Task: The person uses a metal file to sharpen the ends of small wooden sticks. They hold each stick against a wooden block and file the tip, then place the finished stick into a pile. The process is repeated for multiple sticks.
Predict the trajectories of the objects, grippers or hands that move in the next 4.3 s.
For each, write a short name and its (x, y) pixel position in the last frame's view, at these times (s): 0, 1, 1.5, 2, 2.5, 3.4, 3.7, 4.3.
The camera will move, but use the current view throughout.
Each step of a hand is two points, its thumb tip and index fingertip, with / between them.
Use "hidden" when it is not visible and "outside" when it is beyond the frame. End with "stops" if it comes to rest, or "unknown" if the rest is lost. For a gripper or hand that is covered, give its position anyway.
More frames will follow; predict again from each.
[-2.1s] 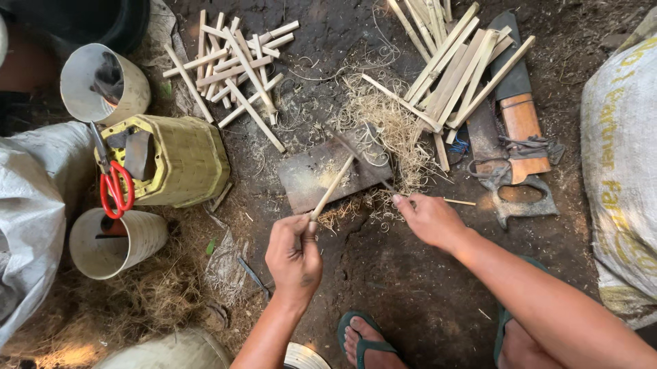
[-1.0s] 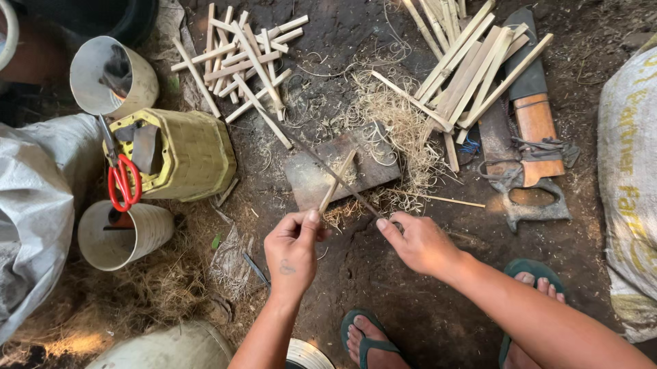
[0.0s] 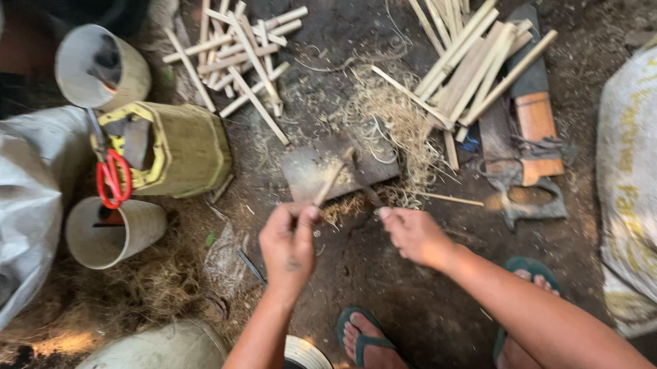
long machete with wooden handle: (361, 184) (308, 186) (327, 181) (347, 182) (298, 203) (339, 177) stops
left hand: (314, 210)/(313, 214) (302, 202)/(306, 214) (306, 204)/(309, 219) (304, 201)/(307, 216) (301, 205)/(316, 202) (306, 210)/(317, 198) (305, 209)/(320, 198) (307, 213)/(324, 200)
right hand: (381, 215)/(385, 237) (365, 236)/(370, 240) (376, 219)/(385, 224) (383, 215)/(394, 220) (367, 243)/(376, 240) (384, 213)/(399, 219) (382, 212)/(395, 223) (385, 216)/(396, 217)

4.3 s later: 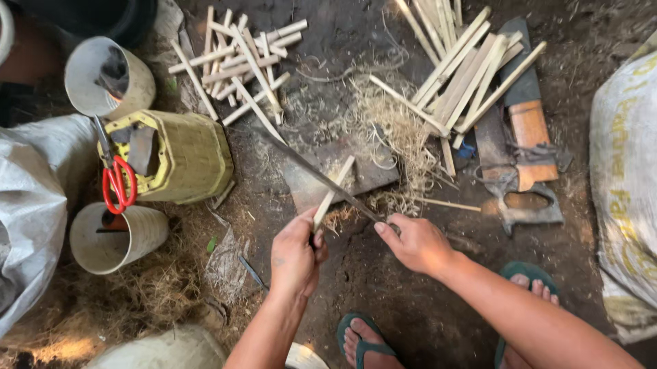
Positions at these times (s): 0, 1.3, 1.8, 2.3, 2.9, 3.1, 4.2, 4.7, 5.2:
long machete with wooden handle: (337, 190) (348, 184) (319, 195) (376, 184) (375, 186) (377, 174) (381, 188) (386, 169) (375, 163)
pale wooden stick: (333, 193) (339, 202) (341, 195) (340, 198) (340, 200) (341, 204) (347, 201) (352, 204) (317, 181)
left hand: (304, 221)/(320, 207) (307, 227)/(324, 217) (313, 228)/(328, 218) (311, 227)/(325, 217) (311, 225)/(326, 216) (314, 229)/(329, 220) (333, 235)/(345, 224) (340, 240)/(351, 225) (292, 241)/(311, 222)
right hand: (381, 222)/(391, 224) (377, 218)/(394, 227) (375, 224)/(389, 221) (389, 207)/(404, 220) (390, 206)/(401, 220) (388, 200)/(404, 213) (393, 211)/(406, 221) (404, 194)/(425, 207) (392, 206)/(415, 202)

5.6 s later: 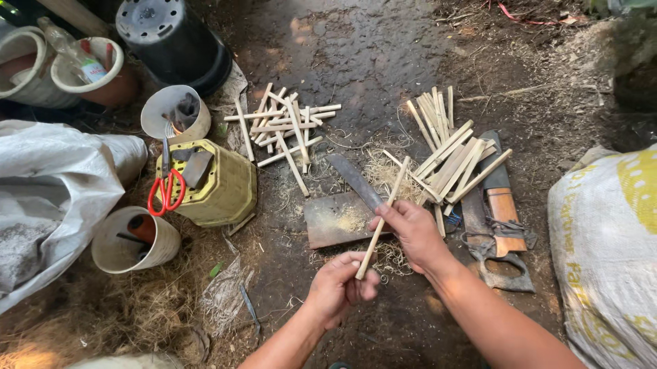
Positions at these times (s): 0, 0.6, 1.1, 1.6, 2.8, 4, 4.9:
long machete with wooden handle: (370, 197) (389, 210) stops
pale wooden stick: (383, 217) (396, 209) (387, 202) (339, 187) (304, 141) stops
pale wooden stick: (461, 168) (461, 168) (461, 168) (461, 168) (492, 159) (525, 120) (322, 200)
left hand: (355, 254)/(372, 252) (377, 262)/(385, 270) (382, 274)/(379, 281) (345, 223)/(350, 223) (362, 239)/(362, 236) (369, 233)/(364, 223) (315, 187)/(311, 179)
right hand: (382, 208)/(377, 215) (409, 174)/(401, 183) (393, 163)/(390, 173) (401, 206)/(393, 210) (471, 177)/(474, 185) (516, 142)/(516, 144) (402, 249)/(423, 228)

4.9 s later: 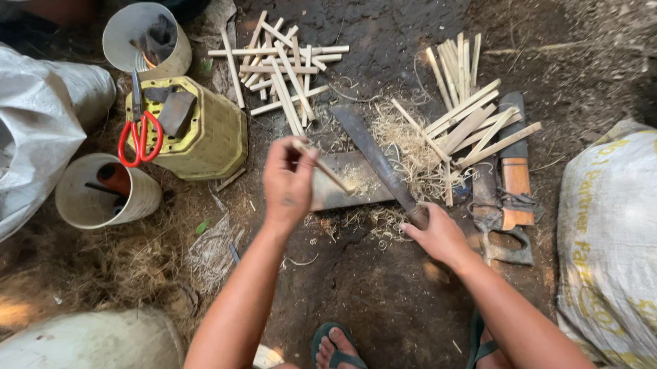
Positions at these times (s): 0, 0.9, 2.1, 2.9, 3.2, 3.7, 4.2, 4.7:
long machete with wooden handle: (390, 178) (390, 171) (376, 190) (376, 176) (378, 132) (380, 179) (379, 180) (377, 187)
pale wooden stick: (322, 166) (311, 232) (367, 167) (366, 166) (369, 162) (367, 163) (365, 163) (365, 172)
left hand: (314, 150)/(309, 140) (297, 187)/(300, 186) (363, 165)/(362, 159) (354, 168)/(352, 168) (354, 165)/(352, 166) (356, 164)/(354, 165) (355, 165)/(352, 163) (344, 179)/(343, 175)
right hand: (402, 221)/(426, 200) (407, 197)/(427, 185) (389, 221)/(398, 237) (391, 208)/(393, 233) (403, 200)/(396, 212) (397, 199)/(394, 226) (394, 211)/(392, 238) (387, 212)/(389, 223)

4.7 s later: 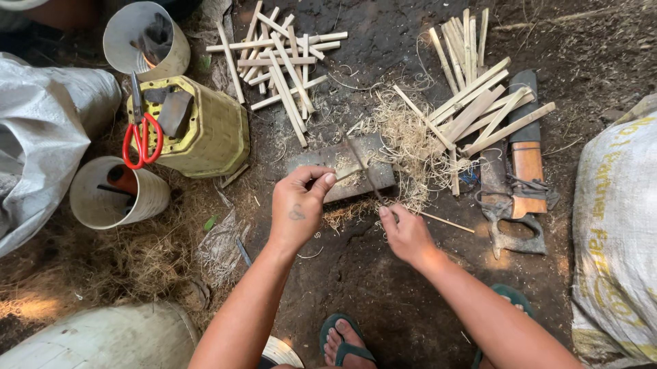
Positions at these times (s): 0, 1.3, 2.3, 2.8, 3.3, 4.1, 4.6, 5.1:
long machete with wooden handle: (371, 181) (338, 196) (384, 189) (385, 194) (376, 192) (378, 190) (376, 186) (366, 189)
pale wooden stick: (345, 172) (353, 190) (352, 186) (358, 184) (347, 177) (341, 177) (342, 167) (342, 168)
left hand: (331, 177)/(331, 173) (336, 226)/(339, 218) (333, 209)/(333, 198) (340, 207)/(342, 199) (327, 189)/(328, 184) (319, 188)/(320, 190) stops
right hand: (383, 206)/(387, 217) (388, 227)/(400, 235) (408, 209)/(415, 219) (398, 216)/(404, 228) (392, 220)/(398, 234) (389, 217)/(393, 234) (390, 216)/(393, 230) (383, 221)/(389, 240)

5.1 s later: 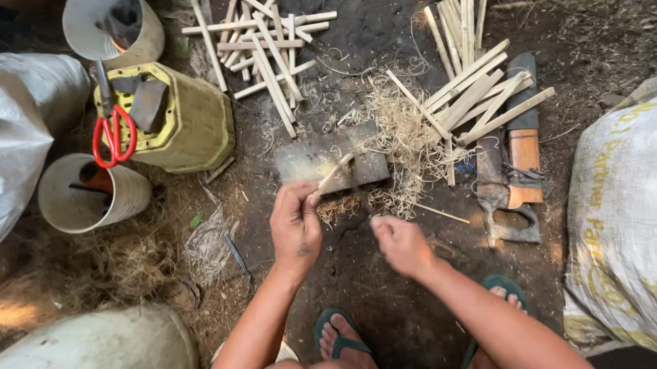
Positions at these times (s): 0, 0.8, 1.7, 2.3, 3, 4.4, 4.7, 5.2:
long machete with wooden handle: (359, 190) (373, 188) (376, 187) (378, 190) (350, 185) (328, 198) (370, 188) (359, 195)
pale wooden stick: (333, 174) (331, 182) (326, 182) (338, 183) (341, 185) (343, 183) (339, 184) (347, 194)
left hand: (313, 199)/(313, 197) (312, 206)/(312, 200) (300, 205)/(298, 187) (314, 204)/(314, 189) (315, 214)/(317, 199) (316, 213)/(317, 199) (323, 214)/(322, 199) (319, 217)/(316, 203)
right hand: (378, 224)/(384, 242) (386, 216)/(392, 234) (392, 218)/(402, 238) (394, 219)/(401, 236) (378, 233)/(385, 242) (380, 233)/(387, 235) (387, 220)/(397, 231) (389, 228)/(403, 237)

